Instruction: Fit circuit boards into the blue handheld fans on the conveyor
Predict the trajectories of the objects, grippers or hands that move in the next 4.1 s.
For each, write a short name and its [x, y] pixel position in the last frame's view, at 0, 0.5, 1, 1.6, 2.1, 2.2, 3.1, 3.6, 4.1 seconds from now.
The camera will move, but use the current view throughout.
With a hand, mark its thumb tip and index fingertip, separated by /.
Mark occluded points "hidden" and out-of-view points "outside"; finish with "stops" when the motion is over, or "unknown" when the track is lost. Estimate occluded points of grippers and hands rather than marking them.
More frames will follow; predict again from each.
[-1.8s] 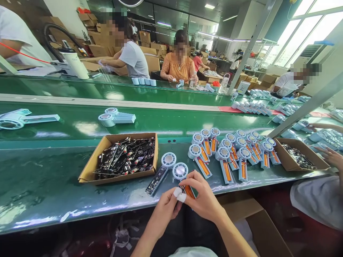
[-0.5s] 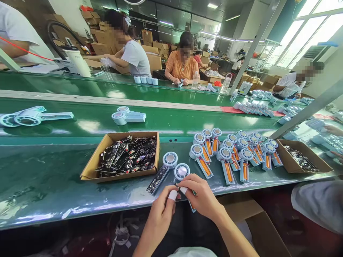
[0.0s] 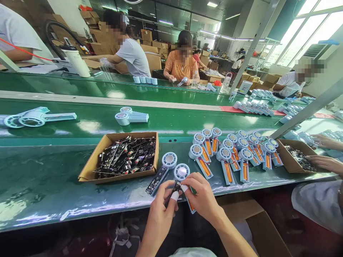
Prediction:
black circuit board: [174, 191] [171, 198] [171, 194] [170, 195] [173, 194] [172, 194] [188, 206] [202, 206] [203, 205]
left hand: [176, 193]/[176, 184] [174, 197]/[177, 187] [173, 194]/[176, 186] [166, 202]/[180, 189] [172, 200]/[178, 187] [171, 201]/[178, 187] [176, 200]/[183, 185] [189, 191]/[191, 189] [186, 186]/[182, 179]
right hand: [186, 184]/[178, 186] [184, 185]/[178, 188] [187, 184]/[180, 183] [185, 183]/[182, 184] [185, 187]/[177, 189] [184, 189]/[175, 191] [185, 186]/[182, 188] [194, 193]/[190, 192] [195, 185]/[195, 184]

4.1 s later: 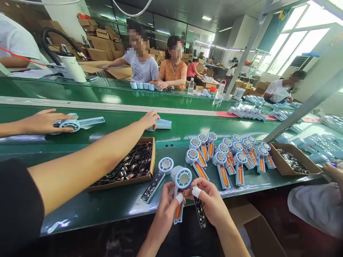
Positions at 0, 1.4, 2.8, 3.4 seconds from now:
black circuit board: [199, 210] [192, 202] [189, 206] [194, 199]
left hand: [183, 191]/[178, 184] [181, 196]/[179, 186] [182, 192]/[183, 191] [181, 188]/[178, 183]
right hand: [192, 190]/[191, 188] [187, 196]/[190, 213] [195, 210]/[187, 198] [193, 200]/[188, 186]

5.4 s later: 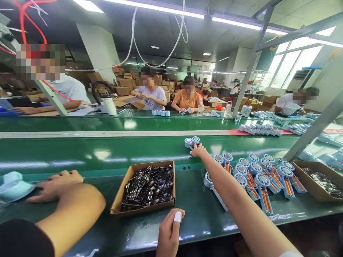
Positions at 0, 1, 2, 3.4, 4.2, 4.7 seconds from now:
blue handheld fan: [189, 145] [218, 153] stops
blue handheld fan: [197, 143] [222, 151] stops
blue handheld fan: [215, 191] [210, 198] [207, 210] [206, 213] stops
black circuit board: hidden [157, 172] [191, 221] [189, 216] [194, 224] [194, 221]
left hand: [181, 216]/[186, 217] [161, 176]/[158, 174] [197, 224]/[195, 218] [199, 215]/[196, 210] [198, 222]/[199, 219] [198, 221]/[203, 219]
right hand: [190, 152]/[193, 148] [220, 224]/[211, 204] [211, 212]/[204, 210] [208, 212]/[201, 216] [204, 214]/[200, 218] [205, 213]/[197, 212]

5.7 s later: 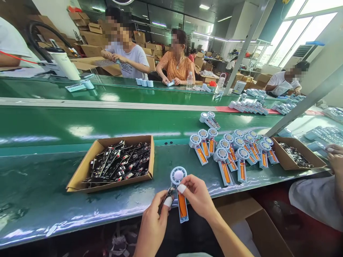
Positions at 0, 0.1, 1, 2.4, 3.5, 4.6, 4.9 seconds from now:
left hand: [167, 199]/[170, 192] [166, 200]/[169, 192] [173, 196]/[174, 197] [169, 195]/[176, 191] [163, 203]/[177, 193] [168, 203]/[173, 194] [169, 201]/[175, 195]
right hand: [179, 186]/[178, 186] [177, 191]/[173, 194] [178, 195]/[170, 196] [179, 186]/[172, 190] [180, 199]/[174, 203] [181, 193]/[173, 193] [177, 192]/[169, 194]

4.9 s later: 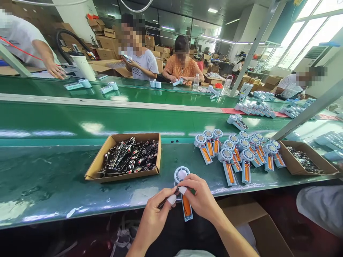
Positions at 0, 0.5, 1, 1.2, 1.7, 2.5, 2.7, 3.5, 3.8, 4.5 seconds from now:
blue handheld fan: [184, 191] [185, 192] [184, 190] [182, 188] [181, 190] [175, 192] [177, 194] [179, 191] [182, 192] [186, 195]
black circuit board: [170, 196] [169, 197] [171, 195] [172, 194] [192, 212] [187, 194] [188, 211] [187, 199] [193, 199] [189, 203]
left hand: [174, 196]/[180, 191] [174, 195]/[180, 190] [175, 194]/[181, 191] [175, 192]/[180, 188] [182, 202]/[183, 195] [180, 192]/[178, 182] [178, 192]/[177, 183] [177, 194]/[175, 183] [179, 191]/[183, 181] [182, 187]/[186, 187]
right hand: [182, 188]/[174, 190] [182, 191]/[174, 190] [179, 188]/[175, 190] [181, 187]/[177, 186] [184, 194]/[180, 193] [196, 196]/[193, 202] [180, 224]/[190, 225] [185, 199]/[186, 206] [192, 206]/[189, 193] [198, 214]/[193, 197]

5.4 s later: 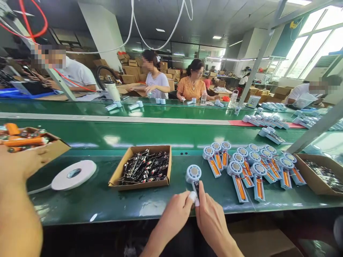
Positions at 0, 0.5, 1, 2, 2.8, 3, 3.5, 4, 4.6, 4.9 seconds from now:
blue handheld fan: [195, 182] [182, 176] stops
black circuit board: [198, 190] [176, 181] stops
blue handheld fan: [212, 160] [212, 159] [212, 181] [200, 194] [203, 196] [204, 196] [203, 197] stops
black circuit board: hidden hidden hidden [193, 202] [185, 202] [187, 209] [191, 205] [189, 206] [184, 206] [185, 204]
left hand: [190, 191]/[193, 200] [163, 160]/[165, 158] unknown
right hand: [199, 199]/[196, 180] [211, 171]/[210, 164] [223, 206]/[214, 203] [206, 199]/[200, 201] [200, 202]/[194, 206] [199, 201]/[195, 206] [198, 202]/[197, 210] [198, 201]/[192, 204] [206, 198]/[201, 194] [194, 203]/[189, 202]

